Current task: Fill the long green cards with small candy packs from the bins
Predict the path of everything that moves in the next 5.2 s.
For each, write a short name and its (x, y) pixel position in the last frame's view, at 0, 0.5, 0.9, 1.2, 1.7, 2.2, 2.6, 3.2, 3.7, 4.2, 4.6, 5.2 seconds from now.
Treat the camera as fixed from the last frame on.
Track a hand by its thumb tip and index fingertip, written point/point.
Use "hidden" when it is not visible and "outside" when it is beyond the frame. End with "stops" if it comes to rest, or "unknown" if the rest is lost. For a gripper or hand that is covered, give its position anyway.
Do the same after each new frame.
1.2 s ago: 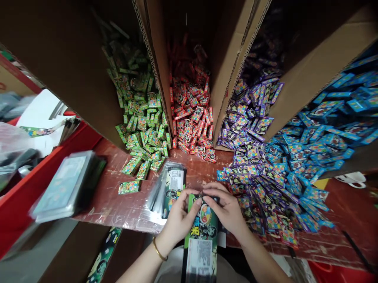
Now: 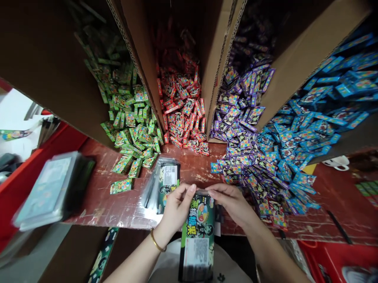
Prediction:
long green printed card package: (198, 235) (198, 236) (198, 235) (199, 235) (169, 205) (186, 227) (188, 228) (192, 228) (195, 231) (217, 213) (205, 231) (211, 238)
left hand: (195, 189)/(197, 197) (202, 197)/(200, 195) (200, 189)/(199, 192) (199, 192)/(199, 197) (166, 175)/(160, 174) (190, 191)/(186, 190) (190, 191)/(186, 190) (199, 191)/(192, 183) (202, 188)/(197, 184) (209, 222)/(203, 186) (207, 211)/(183, 182) (204, 199)/(202, 195)
right hand: (210, 193)/(207, 191) (210, 194)/(208, 192) (213, 193)/(209, 192) (210, 192)/(208, 194) (219, 181)/(217, 176) (208, 192)/(207, 196) (204, 190)/(201, 176) (203, 179)/(206, 163) (197, 183)/(197, 172) (227, 212)/(223, 177) (221, 193)/(233, 178) (223, 199)/(233, 186)

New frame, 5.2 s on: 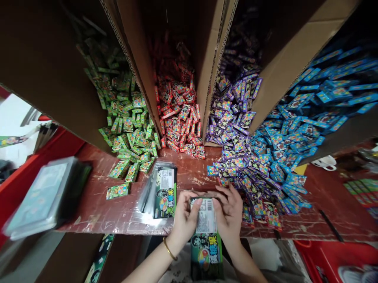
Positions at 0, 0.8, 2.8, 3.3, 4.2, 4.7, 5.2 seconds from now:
long green printed card package: (206, 237) (211, 242) outside hidden hidden hidden hidden
long green printed card package: (165, 193) (165, 193) (165, 193) (165, 193) (159, 219) (184, 210) (189, 197)
left hand: (200, 200)/(198, 196) (217, 208)/(213, 202) unknown

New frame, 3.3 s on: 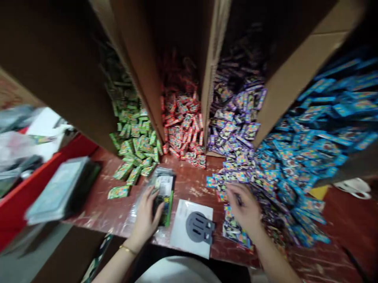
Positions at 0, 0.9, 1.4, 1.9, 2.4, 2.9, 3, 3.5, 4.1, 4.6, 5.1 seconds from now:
long green printed card package: (162, 199) (142, 228) (167, 223) (175, 210) (178, 189) (158, 205) (158, 204) (166, 225) (117, 217) (145, 191) (166, 197)
small green candy pack: hidden hidden hidden hidden hidden (151, 156) (151, 156) (151, 156) (149, 156) (184, 182) (203, 180)
left hand: (162, 205)/(160, 192) (151, 199)/(158, 193) (151, 225)/(144, 237) (178, 193)/(175, 199) (175, 172)/(176, 170) (148, 192)/(154, 188) (140, 192)/(153, 187) (152, 228)/(157, 222) (105, 225)/(111, 220) (137, 195)/(138, 195) (157, 199)/(160, 197)
right hand: (230, 196)/(227, 191) (148, 191)/(157, 189) (176, 188)/(183, 194) (191, 187)/(194, 190) (180, 221)/(183, 207) (172, 211)/(168, 197) (170, 212)/(165, 202) (182, 225)/(177, 217) (150, 162)/(152, 152) (192, 181)/(192, 183) (208, 180)/(215, 167)

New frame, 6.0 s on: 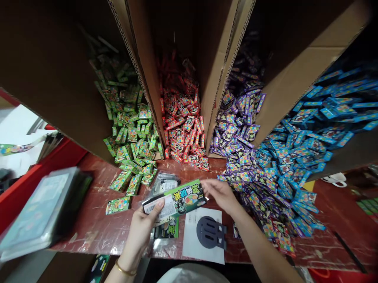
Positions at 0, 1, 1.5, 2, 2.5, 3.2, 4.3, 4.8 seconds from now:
long green printed card package: (175, 201) (163, 202) (178, 207) (178, 212) (177, 230) (186, 225) (180, 230) (193, 235)
small red candy pack: (204, 164) (199, 178) (207, 201) hidden hidden hidden hidden hidden
small purple candy pack: hidden hidden hidden hidden (225, 174) (214, 195) hidden hidden
small blue candy pack: (217, 186) (217, 186) (217, 186) (217, 186) (217, 186) hidden (211, 178) (228, 180)
left hand: (164, 201)/(164, 202) (153, 204)/(153, 204) (162, 204)/(162, 206) (165, 212)/(158, 216) (191, 216)/(193, 208) (193, 203)/(195, 210) (181, 199)/(186, 205) (191, 204)/(195, 210)
right hand: (206, 180)/(200, 183) (198, 184)/(200, 177) (204, 189)/(202, 189) (203, 205)/(206, 208) (216, 188)/(215, 178) (215, 183)/(212, 184) (209, 180)/(206, 172) (222, 170)/(222, 171)

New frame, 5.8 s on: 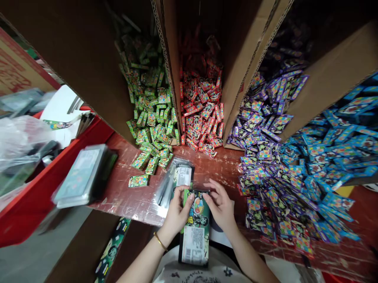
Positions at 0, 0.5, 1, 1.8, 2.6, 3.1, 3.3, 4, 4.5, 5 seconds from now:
long green printed card package: (195, 226) (196, 235) (198, 236) (198, 234) (201, 234) (202, 235) (202, 223) (214, 242) (209, 243) (209, 245)
left hand: (192, 197)/(189, 190) (192, 199)/(193, 197) (196, 203)/(194, 198) (200, 199)/(197, 198) (204, 202)/(199, 197) (209, 203)/(200, 194) (198, 189)/(190, 185) (221, 220)/(209, 196) (208, 204)/(200, 197) (211, 201)/(210, 202)
right hand: (205, 196)/(206, 184) (198, 199)/(197, 198) (211, 198)/(207, 196) (213, 190)/(210, 189) (210, 190)/(209, 175) (204, 197)/(203, 185) (209, 190)/(206, 185) (230, 188)/(230, 178) (226, 208)/(237, 196) (223, 202)/(228, 189)

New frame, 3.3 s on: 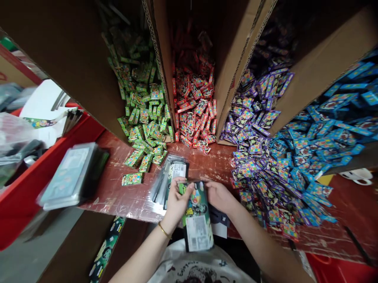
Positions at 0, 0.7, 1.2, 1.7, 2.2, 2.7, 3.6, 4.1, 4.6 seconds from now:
long green printed card package: (197, 216) (208, 233) (203, 234) (203, 236) (205, 235) (203, 235) outside outside hidden
left hand: (192, 184)/(185, 181) (214, 211)/(203, 190) (202, 198)/(194, 191) (204, 194)/(204, 195) (211, 202)/(206, 197) (214, 206)/(203, 194) unknown
right hand: (203, 184)/(200, 181) (222, 181)/(222, 172) (219, 200)/(229, 188) (216, 195)/(221, 182) (220, 192)/(219, 193) (206, 197)/(209, 193) outside outside (349, 188)/(350, 182)

